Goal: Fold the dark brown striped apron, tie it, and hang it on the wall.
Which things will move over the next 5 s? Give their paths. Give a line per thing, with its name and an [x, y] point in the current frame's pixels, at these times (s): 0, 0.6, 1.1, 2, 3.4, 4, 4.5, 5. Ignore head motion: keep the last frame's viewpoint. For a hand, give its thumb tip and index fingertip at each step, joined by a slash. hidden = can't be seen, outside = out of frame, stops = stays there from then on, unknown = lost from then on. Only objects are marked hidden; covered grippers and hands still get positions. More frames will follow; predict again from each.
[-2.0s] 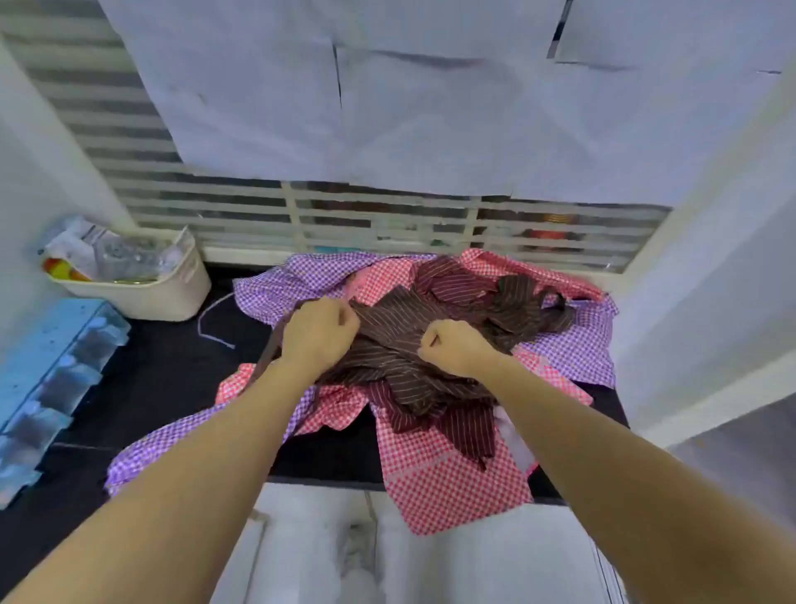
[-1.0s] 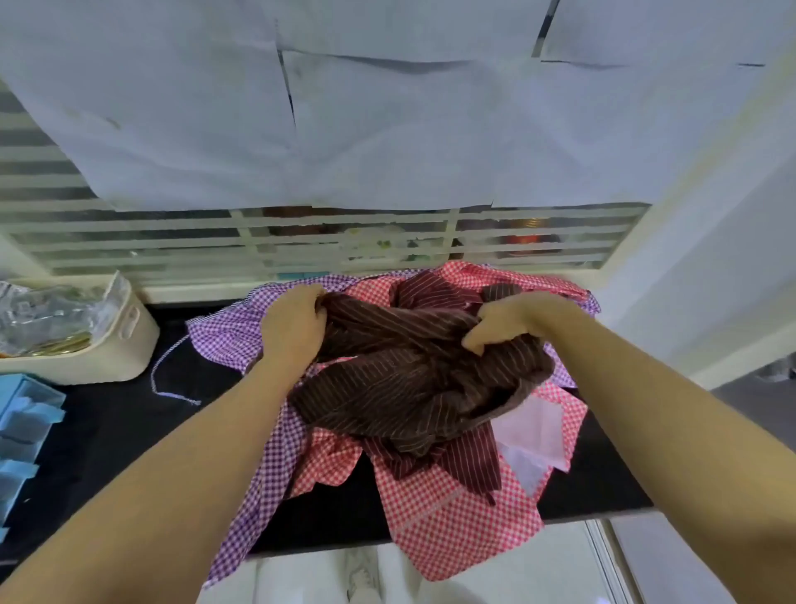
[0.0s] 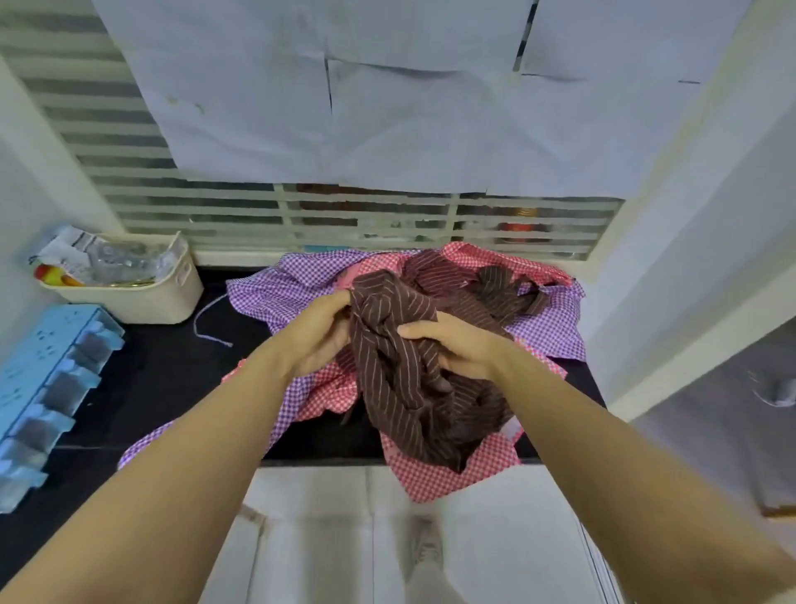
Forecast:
dark brown striped apron: [417, 380] outside outside outside outside outside outside outside
left hand: [367, 299]/[393, 303] outside [386, 596]/[384, 564] [296, 533]/[318, 509] outside outside/[436, 554] [388, 543]/[418, 569] [379, 578]/[392, 590]
right hand: [397, 333]/[384, 322] outside [477, 531]/[466, 543] [508, 543]/[503, 505] outside [490, 529]/[499, 529] [546, 558]/[551, 524] outside

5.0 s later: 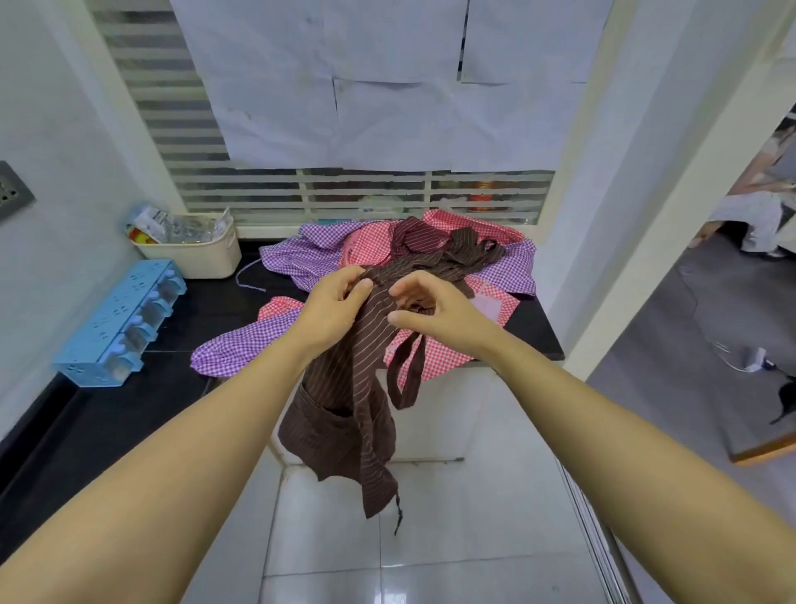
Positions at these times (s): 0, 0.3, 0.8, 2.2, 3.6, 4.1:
dark brown striped apron: [351, 386] [337, 388] [364, 407] [349, 422] [384, 415] [378, 405]
left hand: [367, 280]/[374, 293] [347, 282]/[362, 289] [344, 295]/[357, 303] [364, 351]/[374, 345] [396, 312]/[402, 317] [403, 318]/[409, 325]
right hand: [390, 318]/[392, 301] [388, 307]/[400, 312] [405, 318]/[421, 322] [413, 354]/[416, 359] [416, 383]/[422, 383] [399, 421]/[397, 413]

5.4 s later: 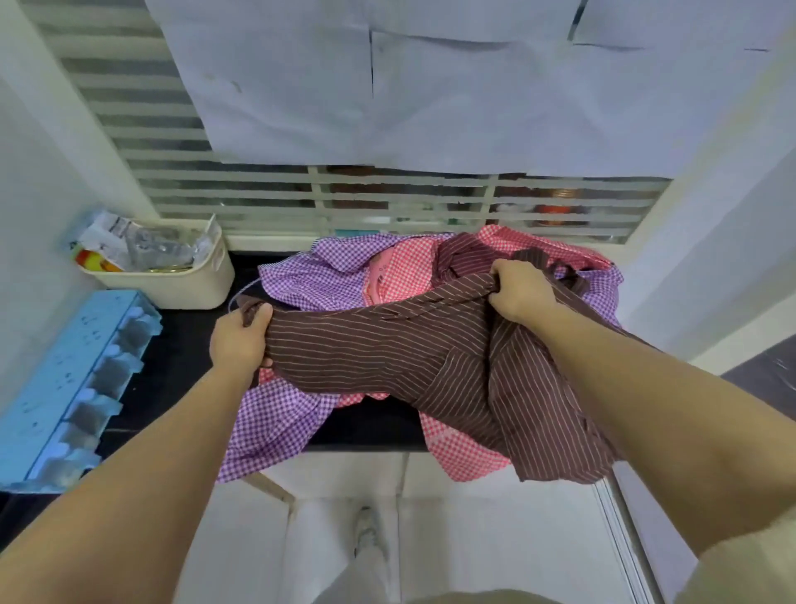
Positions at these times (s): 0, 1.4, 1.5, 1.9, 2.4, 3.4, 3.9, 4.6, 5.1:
dark brown striped apron: [448, 361] [422, 342] [421, 340] [421, 324] [424, 320] [418, 315] [426, 331] [431, 313] [427, 311]
left hand: [267, 301]/[269, 317] [398, 273]/[385, 292] [404, 280]/[388, 299] [409, 262]/[414, 256] [400, 248]/[397, 241] [396, 249]/[401, 227] [385, 248]/[390, 229] [390, 249]/[389, 213] [388, 252]/[396, 218]
right hand: [496, 293]/[496, 287] [404, 256]/[427, 267] [407, 266]/[432, 270] [414, 260]/[415, 264] [416, 245]/[412, 249] [399, 244]/[405, 235] [528, 287]/[534, 283] [410, 240]/[408, 247] [414, 232]/[421, 232]

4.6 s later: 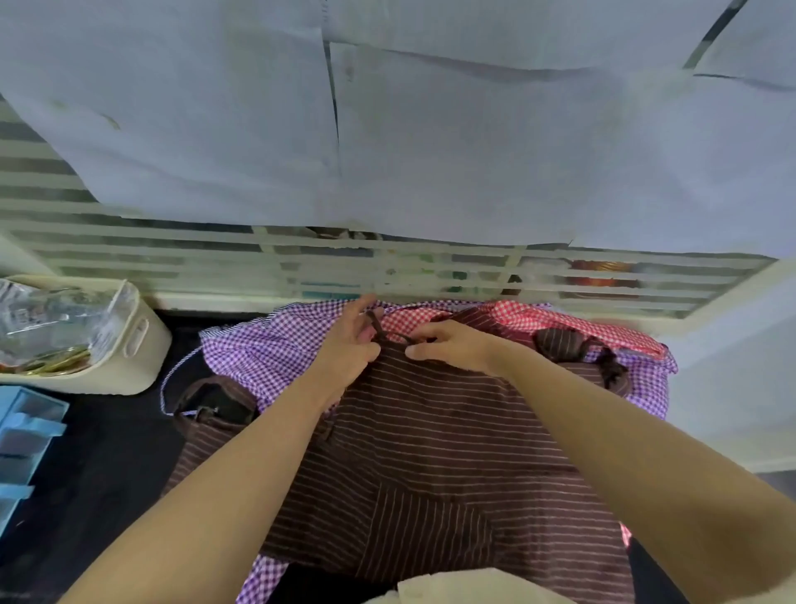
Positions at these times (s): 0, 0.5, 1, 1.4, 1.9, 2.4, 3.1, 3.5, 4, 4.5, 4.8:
dark brown striped apron: [429, 467] [423, 470] [422, 472] [434, 469] [430, 469] [431, 470] [454, 486] [457, 485] [459, 490] [460, 481] [453, 489]
left hand: [374, 359]/[375, 298] [371, 369]/[385, 308] [365, 365]/[378, 311] [364, 360]/[382, 317] [360, 358]/[371, 321] [368, 343]/[353, 307] [463, 365]/[464, 364] [470, 361]/[464, 367] [461, 369]/[457, 362] [455, 401]/[445, 384] [391, 473]/[394, 486]
right hand: [404, 347]/[401, 345] [409, 332]/[419, 334] [420, 352]/[420, 353] [448, 363]/[448, 351] [464, 375]/[464, 372] [462, 379]/[468, 366] [551, 380]/[573, 368] [573, 386]/[583, 379] [585, 418]/[587, 414] [591, 452]/[618, 440] [612, 527]/[611, 537]

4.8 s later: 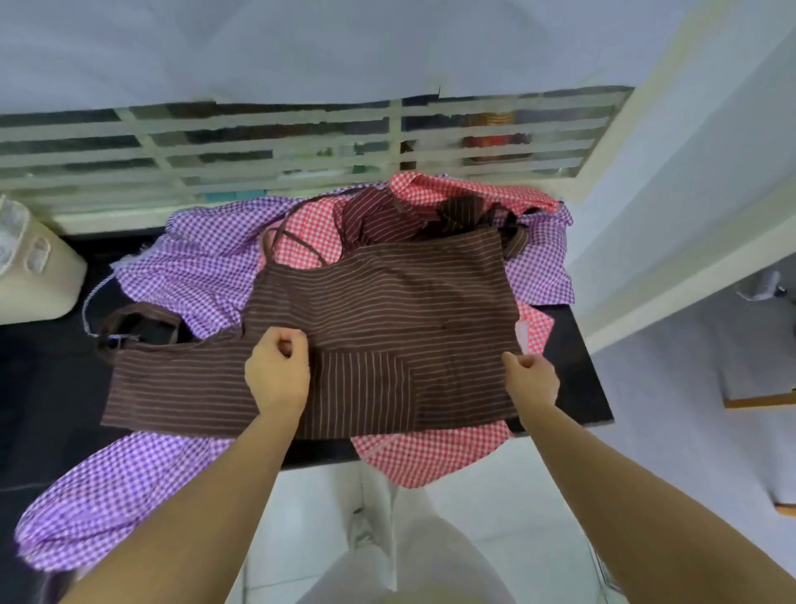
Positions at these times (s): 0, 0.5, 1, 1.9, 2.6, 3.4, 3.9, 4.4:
dark brown striped apron: [361, 342] [355, 349] [342, 359] [359, 362] [340, 363] [342, 363] [346, 362] [339, 357]
left hand: [295, 331]/[301, 344] [272, 408]/[272, 420] [250, 461]/[275, 489] [384, 357]/[370, 326] [263, 341]/[237, 328] [245, 340]/[242, 338] [239, 346]/[239, 337] [197, 352]/[196, 338]
right hand: [507, 356]/[508, 366] [464, 401]/[464, 418] [469, 406]/[470, 418] [529, 380]/[536, 393] [431, 322]/[439, 313] [456, 318]/[480, 307] [489, 329]/[490, 329] [505, 311]/[515, 284]

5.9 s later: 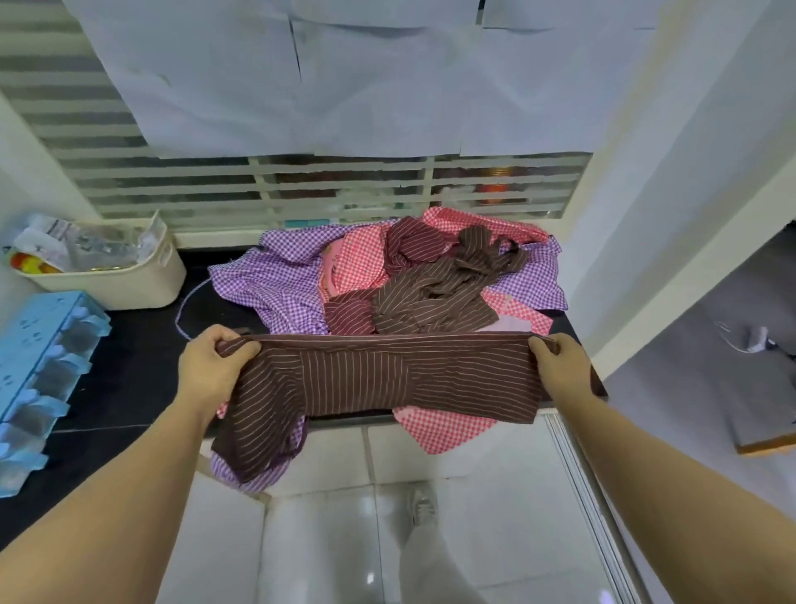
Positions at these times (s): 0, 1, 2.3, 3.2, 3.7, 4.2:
dark brown striped apron: [367, 377] [397, 317] [384, 317] [364, 327] [355, 321] [368, 320]
left hand: [257, 345]/[248, 350] [376, 261]/[369, 261] [253, 342]/[269, 345] [166, 365]/[164, 362] [342, 336]/[349, 357] [372, 329]/[374, 339]
right hand: [534, 336]/[537, 346] [512, 271]/[516, 277] [340, 317]/[341, 301] [328, 336]/[333, 304] [382, 287]/[377, 283] [362, 288]/[373, 292]

